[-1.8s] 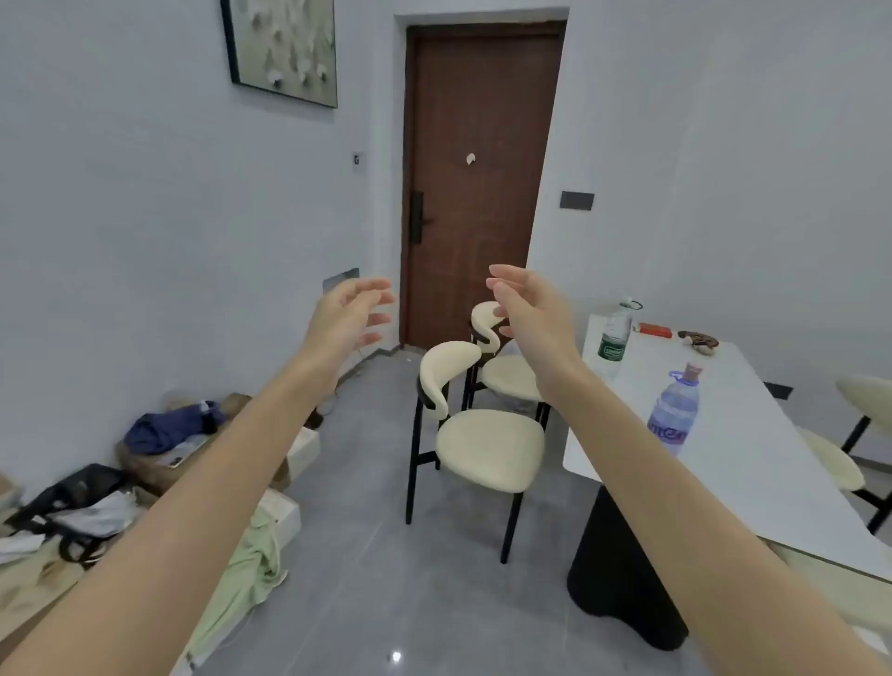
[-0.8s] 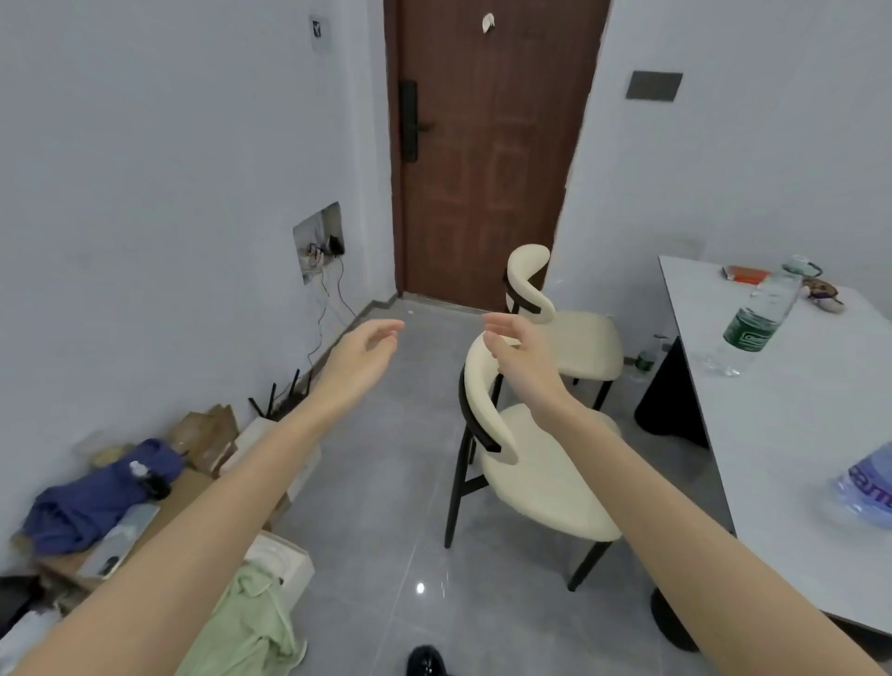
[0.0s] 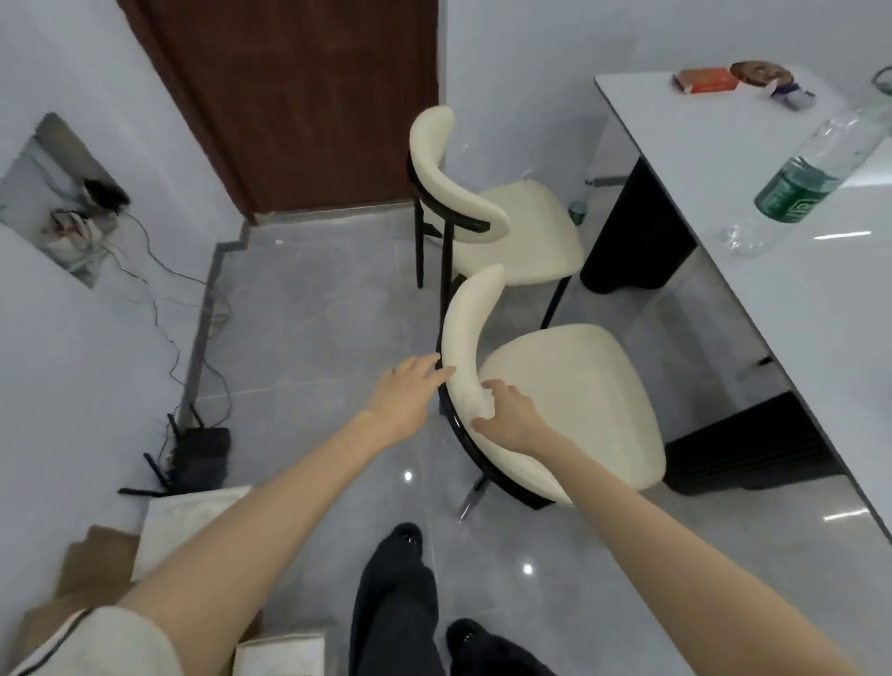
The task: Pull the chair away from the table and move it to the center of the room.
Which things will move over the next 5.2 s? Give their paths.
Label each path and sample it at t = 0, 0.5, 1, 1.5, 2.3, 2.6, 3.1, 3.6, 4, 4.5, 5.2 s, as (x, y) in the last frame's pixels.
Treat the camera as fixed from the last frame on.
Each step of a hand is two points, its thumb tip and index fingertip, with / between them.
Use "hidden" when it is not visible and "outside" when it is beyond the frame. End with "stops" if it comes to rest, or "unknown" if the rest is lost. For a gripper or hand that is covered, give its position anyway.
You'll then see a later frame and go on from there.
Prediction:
cream chair with black legs: (564, 404) (562, 403) (552, 416) (548, 498) outside outside outside outside hidden hidden hidden
left hand: (415, 398)/(451, 358) (446, 352)/(476, 345) (440, 394)/(462, 383) (459, 670)/(473, 624) outside outside unknown
right hand: (473, 420)/(488, 382) (471, 436)/(487, 396) (482, 477)/(483, 428) outside/(555, 631) outside outside unknown

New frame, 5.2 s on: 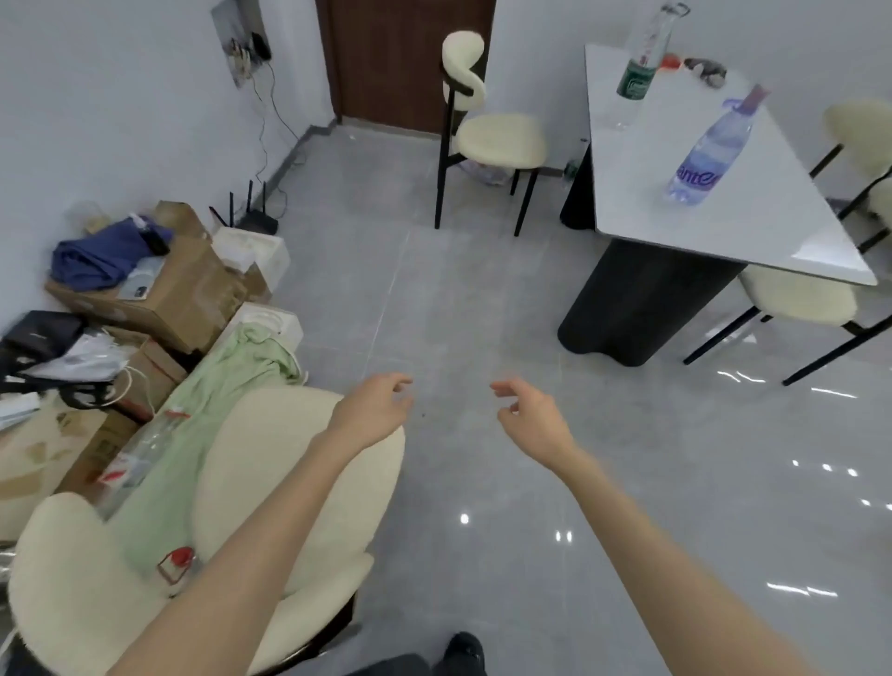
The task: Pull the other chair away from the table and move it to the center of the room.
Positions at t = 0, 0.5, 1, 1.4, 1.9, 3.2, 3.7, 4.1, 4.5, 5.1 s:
cream chair with black legs: (496, 139) (496, 139) (496, 139) (496, 139) (507, 147) (516, 177) (478, 174) (459, 173) (455, 182) (443, 207)
left hand: (409, 395)/(410, 376) (465, 179)/(462, 170) (468, 57)/(468, 52) (451, 11)/(451, 8) (433, 17)/(442, 4) (458, 64)/(465, 68) (434, 105)/(443, 98) (421, 132)/(424, 122) (421, 153)/(426, 141) (450, 195)/(452, 182)
right hand: (505, 409)/(492, 384) (536, 197)/(523, 181) (522, 69)/(513, 59) (491, 18)/(485, 14) (463, 24)/(465, 22) (476, 86)/(474, 79) (478, 110)/(470, 100) (465, 127)/(454, 118) (461, 159)/(447, 147) (496, 196)/(473, 183)

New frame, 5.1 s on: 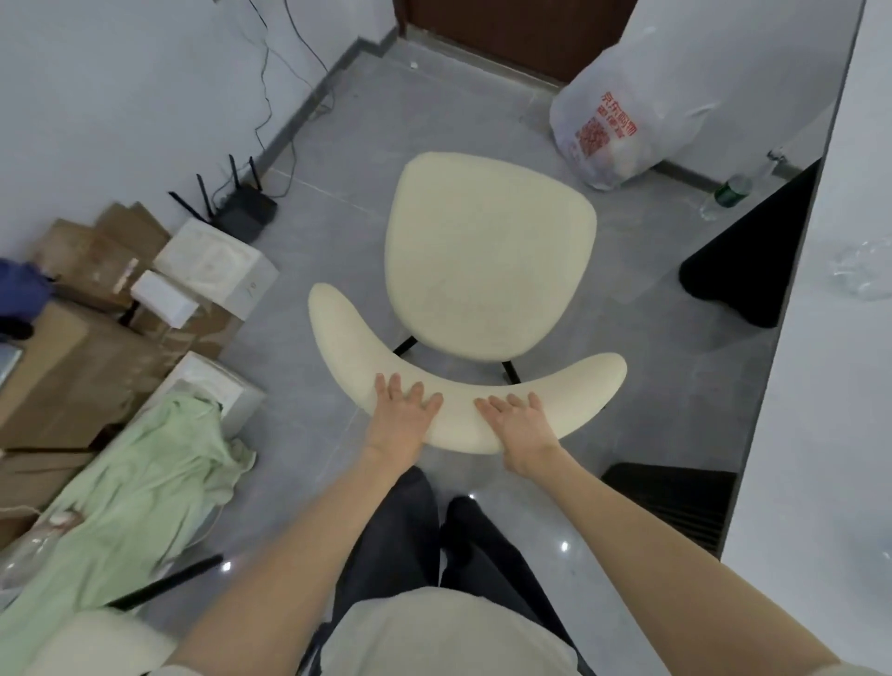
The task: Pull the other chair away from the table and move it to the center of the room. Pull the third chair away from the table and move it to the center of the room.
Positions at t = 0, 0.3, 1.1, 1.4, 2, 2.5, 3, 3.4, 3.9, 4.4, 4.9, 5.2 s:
cream chair with black legs: (486, 259) (483, 314) (470, 480) (460, 540) outside outside outside outside outside outside stops
left hand: (417, 431)/(436, 386) (407, 499)/(423, 450) outside/(389, 667) outside outside outside outside outside outside outside unknown
right hand: (511, 448)/(480, 392) (500, 523)/(469, 460) outside outside outside outside outside outside outside outside unknown

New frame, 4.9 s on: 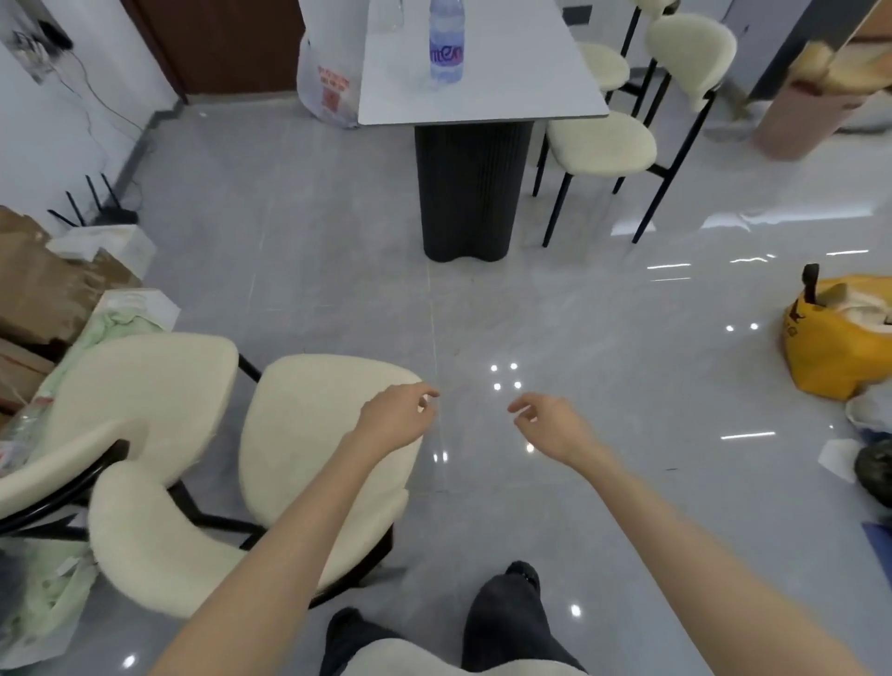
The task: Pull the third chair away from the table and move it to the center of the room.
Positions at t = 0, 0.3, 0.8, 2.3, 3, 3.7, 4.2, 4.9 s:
cream chair with black legs: (604, 66) (604, 66) (604, 66) (604, 66) (604, 66) (589, 55) (592, 57) (594, 41)
left hand: (433, 403)/(439, 391) (559, 315)/(555, 305) (673, 149)/(670, 142) outside outside outside outside outside
right hand: (524, 418)/(510, 410) (643, 341)/(624, 335) (736, 180)/(720, 178) outside outside outside outside outside

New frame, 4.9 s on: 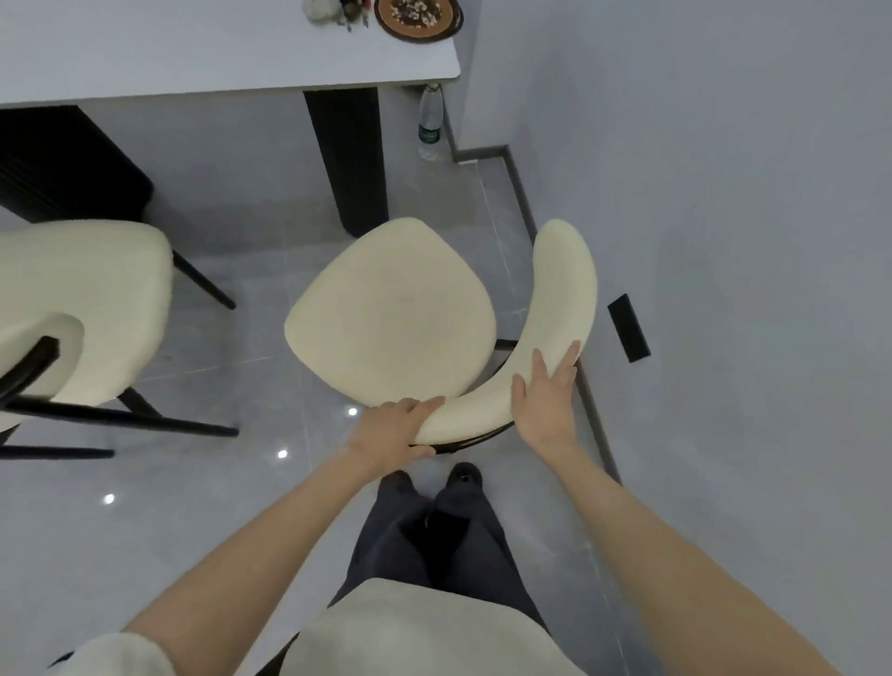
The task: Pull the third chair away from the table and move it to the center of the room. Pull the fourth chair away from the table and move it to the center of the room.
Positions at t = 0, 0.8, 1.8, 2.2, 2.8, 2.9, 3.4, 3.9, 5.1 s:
cream chair with black legs: (397, 318) (438, 316) (483, 313) (495, 310) (497, 305) (503, 304) (509, 298) stops
left hand: (436, 447)/(442, 394) (568, 393)/(559, 350) (685, 324)/(677, 287) (697, 331)/(694, 295) (695, 333)/(685, 304) (680, 334)/(674, 308) (532, 369)/(521, 327) (70, 606)/(36, 548) outside
right hand: (524, 375)/(542, 345) (628, 311)/(619, 285) (697, 253)/(701, 261) (717, 260)/(717, 272) (735, 284)/(742, 260) (741, 288)/(740, 260) (618, 344)/(602, 315) (227, 493)/(210, 452) outside

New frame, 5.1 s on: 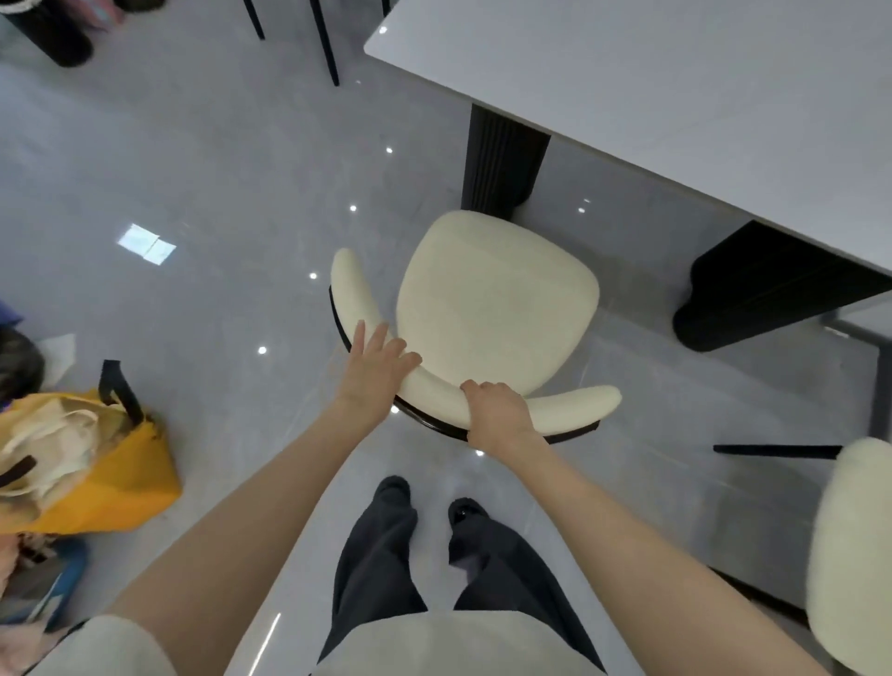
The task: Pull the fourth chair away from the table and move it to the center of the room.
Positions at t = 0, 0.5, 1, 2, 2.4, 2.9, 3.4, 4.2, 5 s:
cream chair with black legs: (493, 307) (490, 312) (499, 375) (584, 512) (583, 503) (573, 559) (514, 671) outside outside
left hand: (383, 379)/(418, 345) (384, 386)/(413, 364) (417, 521)/(449, 495) (457, 657)/(493, 628) (428, 602)/(486, 595) outside outside outside outside
right hand: (480, 424)/(468, 394) (472, 435)/(467, 414) (520, 565)/(512, 534) outside outside outside outside outside outside

